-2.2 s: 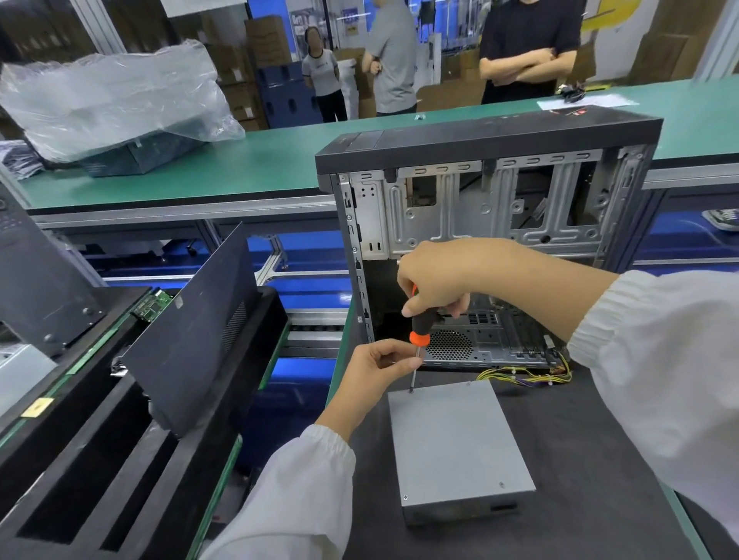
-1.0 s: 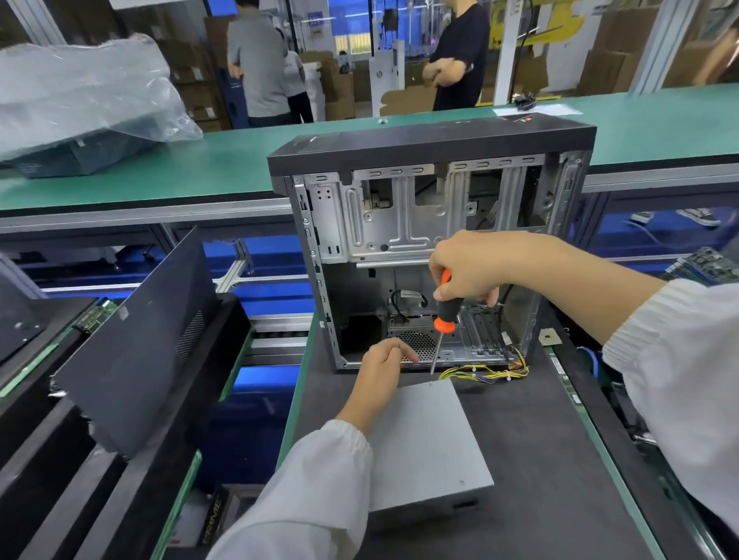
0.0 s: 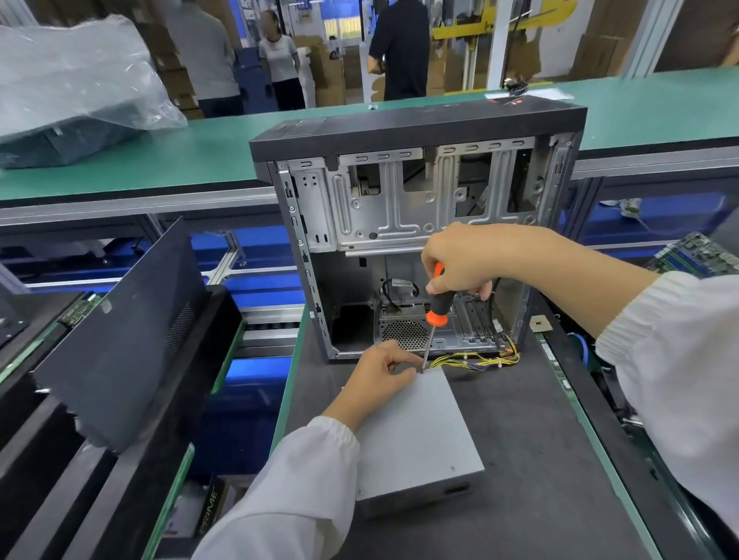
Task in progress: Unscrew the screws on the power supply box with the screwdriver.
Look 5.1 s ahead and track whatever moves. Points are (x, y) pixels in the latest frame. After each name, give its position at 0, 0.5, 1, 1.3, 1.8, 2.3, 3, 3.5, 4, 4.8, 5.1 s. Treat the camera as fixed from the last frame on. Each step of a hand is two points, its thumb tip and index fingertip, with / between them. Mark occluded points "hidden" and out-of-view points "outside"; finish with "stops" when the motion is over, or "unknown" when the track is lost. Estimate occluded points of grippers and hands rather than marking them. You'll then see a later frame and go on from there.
orange and black screwdriver: (436, 316) (423, 319) (431, 320) (427, 317) (423, 317) (424, 317) (422, 316) (423, 317) (428, 317) (448, 301) (464, 308)
left hand: (413, 366)/(429, 360) (425, 347)/(431, 342) (427, 343)/(443, 346) (426, 345)/(437, 355) (427, 343)/(432, 358) (429, 344)/(431, 359) (430, 345)/(430, 361) (431, 345)/(431, 362) (432, 348)/(431, 363) (428, 367)/(432, 363) (429, 372)/(422, 371)
right hand: (427, 282)/(441, 281) (421, 305)/(404, 296) (439, 297)/(420, 294) (389, 273)/(449, 275) (384, 273)/(443, 271) (403, 277)/(437, 274) (394, 302)/(419, 274) (378, 288)/(434, 275) (391, 285)/(441, 269) (449, 272)/(442, 269) (465, 279)/(458, 277)

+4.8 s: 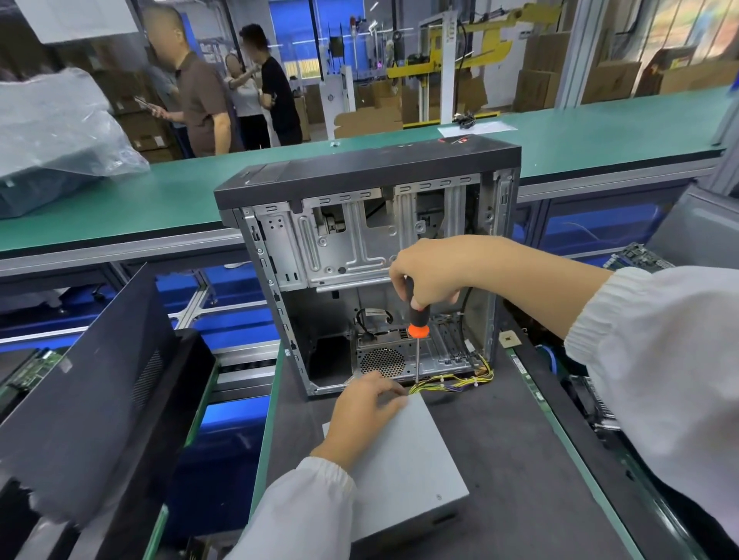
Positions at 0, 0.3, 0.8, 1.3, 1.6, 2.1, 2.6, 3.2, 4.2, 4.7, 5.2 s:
orange and black screwdriver: (418, 329) (433, 335) (442, 349) (440, 356) (444, 361) (448, 403) (454, 446) (448, 452) (442, 451) (454, 449) (439, 447)
left hand: (406, 395)/(410, 390) (409, 400)/(401, 399) (395, 387)/(399, 384) (399, 395)/(392, 396) (398, 384)/(390, 397) (389, 419)/(396, 419) (413, 477)/(440, 479) (439, 483)/(448, 475) (457, 476)/(461, 494) (467, 451)/(471, 464) (453, 447)/(435, 458)
right hand: (416, 302)/(410, 299) (431, 307)/(425, 305) (444, 318)/(432, 318) (440, 322)/(430, 322) (445, 328)/(434, 329) (435, 367)/(435, 366) (439, 407)/(440, 404) (401, 406)/(440, 400) (423, 449)/(409, 410) (401, 427)/(436, 382) (394, 412)/(452, 386)

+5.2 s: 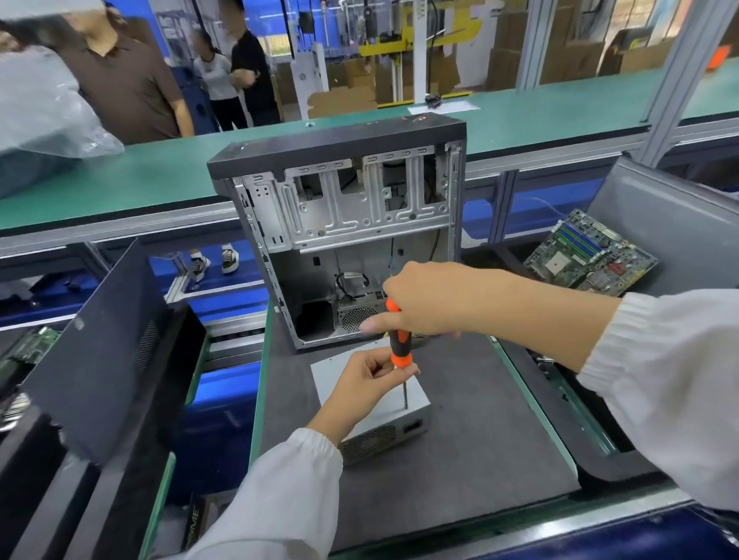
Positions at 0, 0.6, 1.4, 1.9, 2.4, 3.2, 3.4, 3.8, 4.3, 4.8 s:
orange and black screwdriver: (402, 358) (405, 357) (406, 355) (407, 355) (410, 346) (365, 347) (337, 374) (332, 390) (311, 399) (320, 393)
left hand: (414, 362)/(402, 375) (416, 362)/(405, 376) (418, 359)/(407, 374) (415, 360)/(409, 367) (398, 400)/(398, 391) (316, 389)/(332, 397) (310, 418)/(322, 419) (334, 419)/(320, 445) (320, 420)/(325, 430) (331, 414)/(340, 406)
right hand: (364, 326)/(409, 308) (402, 345)/(379, 319) (403, 336)/(382, 318) (383, 346)/(383, 305) (386, 308)/(412, 306) (347, 307)/(373, 307) (319, 334)/(348, 333) (308, 351)/(335, 348) (266, 357)/(310, 344) (316, 379)/(296, 383)

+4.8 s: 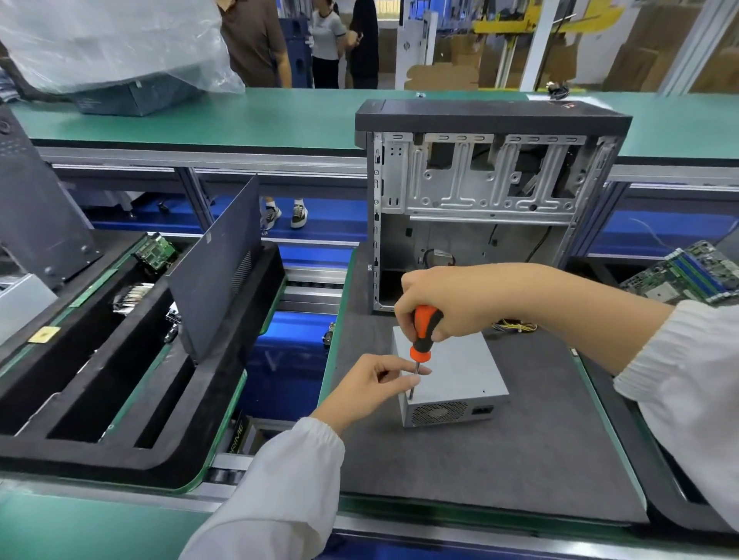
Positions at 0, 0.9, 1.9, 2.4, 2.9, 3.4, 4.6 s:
orange and black screwdriver: (420, 352) (426, 353) (425, 355) (424, 353) (425, 350) (424, 353) (428, 316)
left hand: (420, 375)/(430, 371) (428, 368)/(428, 362) (430, 363)/(436, 358) (434, 364)/(432, 361) (433, 367)/(411, 368) (431, 365)/(426, 362) (407, 368)/(409, 375)
right hand: (427, 339)/(408, 337) (395, 314)/(448, 313) (431, 350)/(409, 331) (439, 328)/(417, 329) (417, 319)/(438, 315) (402, 319)/(446, 314) (419, 278)/(449, 287)

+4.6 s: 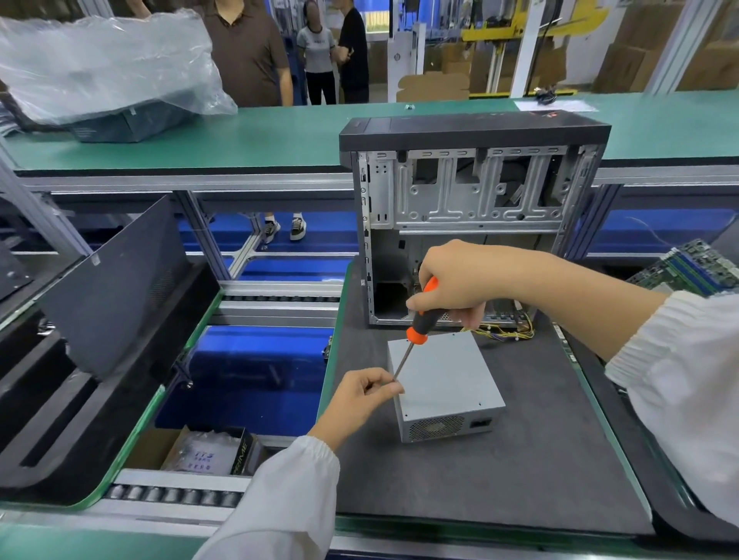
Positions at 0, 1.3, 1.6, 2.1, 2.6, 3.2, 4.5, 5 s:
orange and black screwdriver: (417, 334) (506, 394) (502, 363) (504, 327) (500, 328) (443, 290) (422, 285) (410, 284)
gray metal power supply box: (445, 384) (446, 383) (446, 379) (458, 374) (456, 368) (458, 370) (448, 368) (447, 366)
left hand: (401, 383)/(404, 392) (416, 426)/(401, 393) (407, 381)/(412, 399) (414, 347)/(399, 388) (405, 335)/(422, 340) (434, 400)/(406, 326) (426, 397)/(406, 335) (424, 395)/(405, 335)
right hand: (406, 296)/(436, 303) (487, 415)/(485, 391) (482, 380)/(494, 386) (482, 342)/(504, 358) (486, 326)/(497, 342) (474, 298)/(436, 283) (414, 268)/(431, 277) (395, 274)/(418, 270)

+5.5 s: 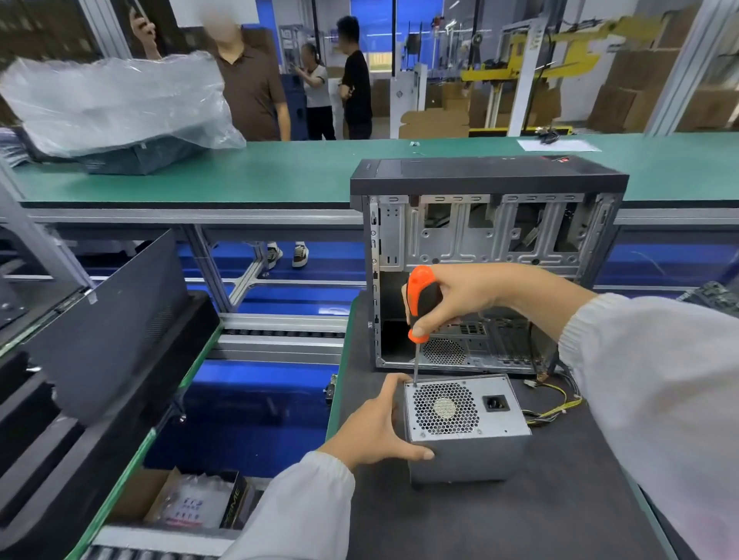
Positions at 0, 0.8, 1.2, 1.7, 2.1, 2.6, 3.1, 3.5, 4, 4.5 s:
orange and black screwdriver: (419, 333) (429, 336) (414, 334) (411, 330) (416, 330) (420, 333) (400, 320) (399, 322) (402, 324) (389, 331)
left hand: (437, 454)/(416, 382) (426, 353)/(426, 352) (418, 352)/(420, 352) (424, 349)/(406, 359) (433, 350)/(408, 360) (425, 342)/(432, 343) (411, 330)/(416, 354) (410, 334)/(413, 359) (412, 334)/(416, 362) (403, 342)/(413, 368)
right hand: (410, 335)/(414, 315) (376, 271)/(438, 282) (371, 276)/(417, 286) (372, 286)/(422, 272) (403, 294)/(414, 281) (373, 294)/(433, 283) (420, 302)/(439, 321) (464, 378)/(459, 388) (464, 371)/(467, 374) (469, 382)/(475, 389)

